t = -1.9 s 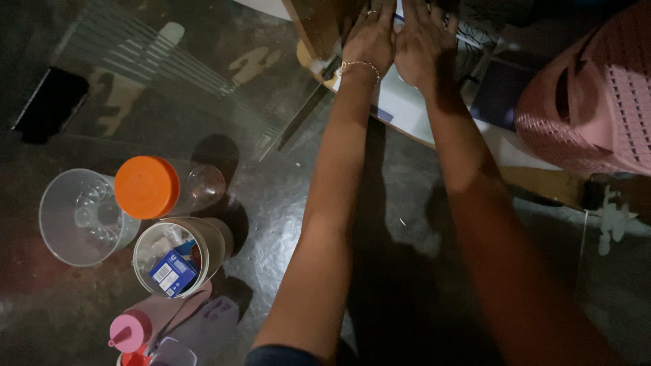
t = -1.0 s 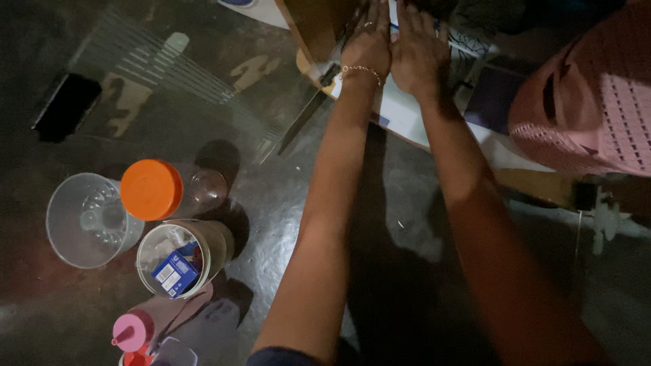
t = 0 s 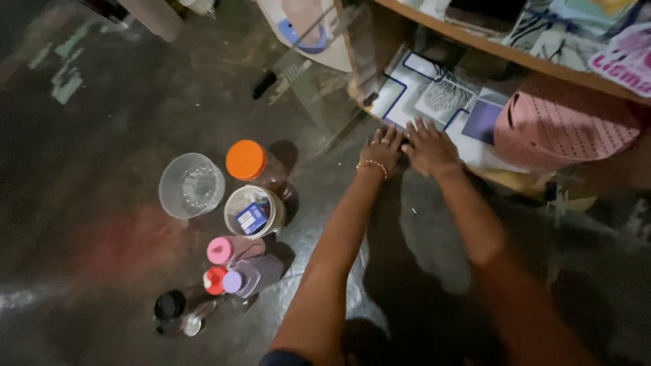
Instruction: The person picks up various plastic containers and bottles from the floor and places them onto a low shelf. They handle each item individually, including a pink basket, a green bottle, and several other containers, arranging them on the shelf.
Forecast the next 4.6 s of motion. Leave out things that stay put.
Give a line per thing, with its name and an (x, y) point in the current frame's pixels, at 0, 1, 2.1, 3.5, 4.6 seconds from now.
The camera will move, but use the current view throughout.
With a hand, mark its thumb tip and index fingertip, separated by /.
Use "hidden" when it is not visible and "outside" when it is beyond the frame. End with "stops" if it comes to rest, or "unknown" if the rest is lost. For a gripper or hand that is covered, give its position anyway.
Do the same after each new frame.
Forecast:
translucent purple bottle with lilac cap: (251, 277) (251, 277) (248, 316) (357, 224) (435, 118)
left hand: (398, 154)/(401, 130) (294, 300)/(267, 262) outside/(194, 356) (352, 259)/(339, 233) (419, 185)/(413, 140)
right hand: (405, 147)/(410, 123) (263, 266)/(254, 239) (226, 363)/(200, 352) (359, 266)/(362, 216) (424, 150)/(449, 119)

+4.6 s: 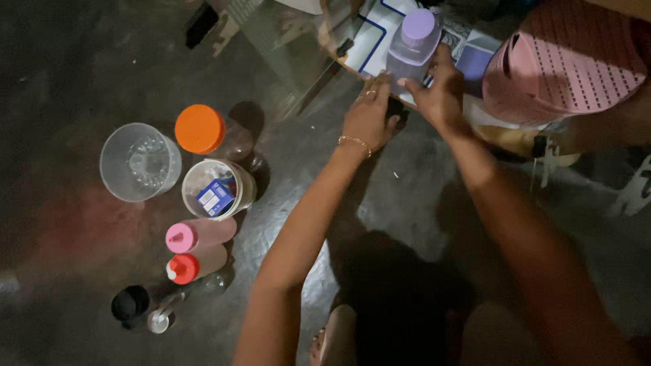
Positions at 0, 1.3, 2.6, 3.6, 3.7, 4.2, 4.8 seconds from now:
translucent purple bottle with lilac cap: (413, 51) (432, 9) (437, 8) hidden hidden hidden hidden
left hand: (395, 119)/(389, 70) (383, 119)/(395, 68) (384, 123)/(395, 69) (382, 123)/(394, 69) (383, 125)/(394, 72) (389, 123)/(390, 73) (347, 181)/(348, 158)
right hand: (400, 81)/(425, 45) (436, 11)/(444, 17) (419, 52)/(431, 17) (431, 36)/(431, 2) (429, 39)/(431, 5) (404, 82)/(408, 45) (352, 145)/(355, 110)

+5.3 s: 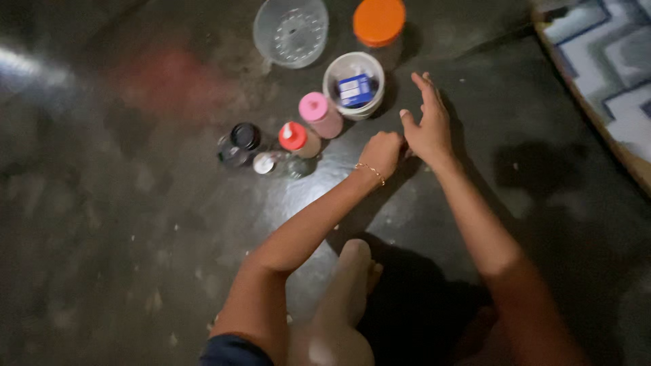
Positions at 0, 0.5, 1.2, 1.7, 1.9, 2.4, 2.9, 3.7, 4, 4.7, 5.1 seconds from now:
pink bottle with pink spout lid: (320, 115) (320, 115) (319, 119) (324, 122) (326, 122) (371, 101) (468, 90) (636, 56) outside outside outside
left hand: (406, 151)/(401, 152) (341, 179)/(331, 179) (312, 183)/(309, 176) (311, 181)/(306, 167) (322, 170)/(307, 144) (376, 132)/(349, 82) (481, 117)/(472, 69) (628, 79)/(646, 18) (591, 90)/(618, 50) (559, 99)/(601, 62) (560, 106)/(604, 61)
right hand: (404, 113)/(416, 73) (316, 136)/(309, 103) (314, 130)/(301, 101) (318, 136)/(309, 112) (320, 134)/(308, 102) (366, 116)/(370, 64) (480, 117)/(508, 73) (609, 76)/outside (634, 68)/outside (639, 40)/outside (639, 7)/outside

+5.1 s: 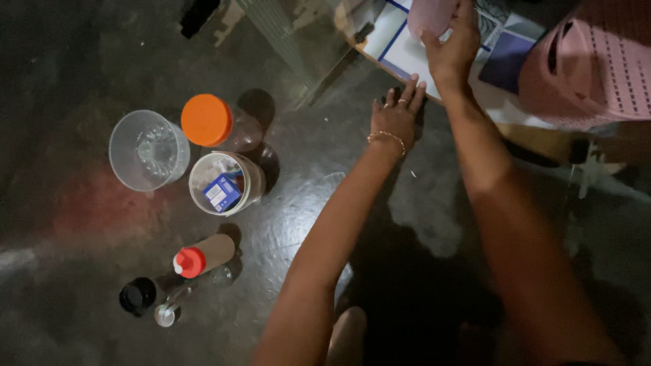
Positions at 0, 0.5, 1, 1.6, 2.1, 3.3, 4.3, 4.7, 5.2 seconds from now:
pink bottle with pink spout lid: (430, 14) (430, 12) outside outside outside hidden hidden hidden hidden
left hand: (413, 129)/(423, 81) (409, 131)/(423, 90) (417, 119)/(420, 88) (404, 118)/(414, 81) (389, 119)/(388, 65) (384, 117)/(390, 67) (339, 214)/(320, 168) (296, 255)/(263, 217) (243, 337)/(192, 313)
right hand: (422, 30)/outside (429, 52)/(441, 22) (409, 52)/(420, 11) (400, 50)/(426, 0) (405, 46)/outside (408, 44)/(420, 2) (367, 154)/(365, 116) (285, 219)/(270, 180) (214, 306)/(174, 284)

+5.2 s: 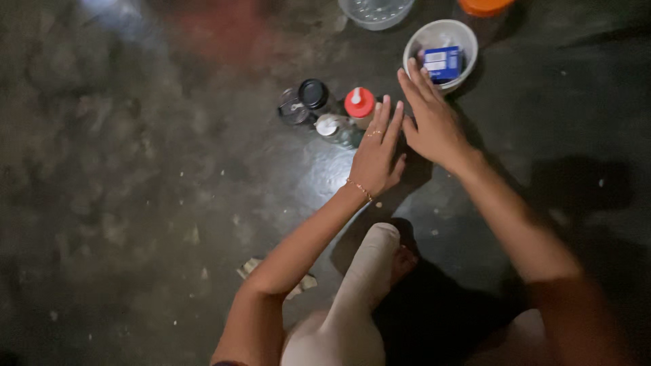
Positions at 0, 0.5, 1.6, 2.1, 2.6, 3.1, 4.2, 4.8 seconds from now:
translucent squeeze bottle with red lid: (361, 108) (361, 108) (424, 97) (551, 98) outside outside outside outside
left hand: (402, 160)/(401, 104) (351, 164)/(337, 120) (418, 133)/(407, 68) (544, 132)/(556, 60) outside outside outside outside
right hand: (407, 116)/(403, 69) (370, 135)/(367, 83) (423, 103)/(437, 56) (563, 117)/(635, 45) (640, 142)/outside outside outside outside

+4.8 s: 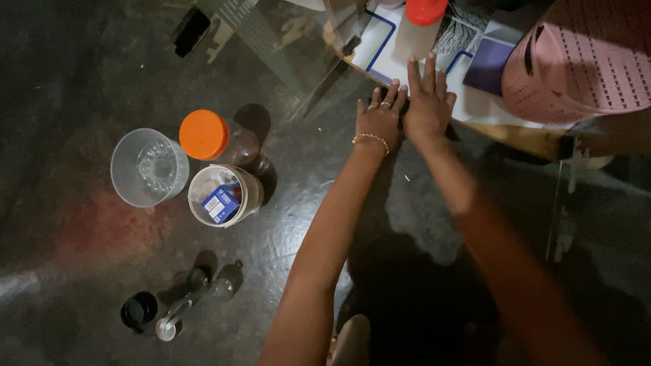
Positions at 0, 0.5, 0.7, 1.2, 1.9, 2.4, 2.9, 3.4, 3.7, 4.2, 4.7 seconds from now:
translucent squeeze bottle with red lid: (419, 26) (420, 18) (419, 16) (419, 13) (426, 21) (426, 21) (426, 21) hidden hidden hidden hidden
left hand: (394, 118)/(404, 85) (391, 118)/(406, 85) (395, 127)/(404, 87) (390, 126)/(404, 85) (395, 141)/(403, 85) (383, 169)/(375, 123) (323, 214)/(284, 172) (258, 266)/(199, 240) (219, 309)/(145, 301) (187, 346)/(142, 348) (192, 308)/(184, 299)
right hand: (410, 95)/(413, 60) (407, 89)/(418, 39) (407, 90)/(420, 35) (407, 89)/(419, 26) (421, 89)/(418, 52) (387, 128)/(380, 100) (318, 180)/(304, 153) (245, 237)/(220, 219) (195, 279)/(162, 270) (179, 318)/(145, 313) (208, 303)/(182, 285)

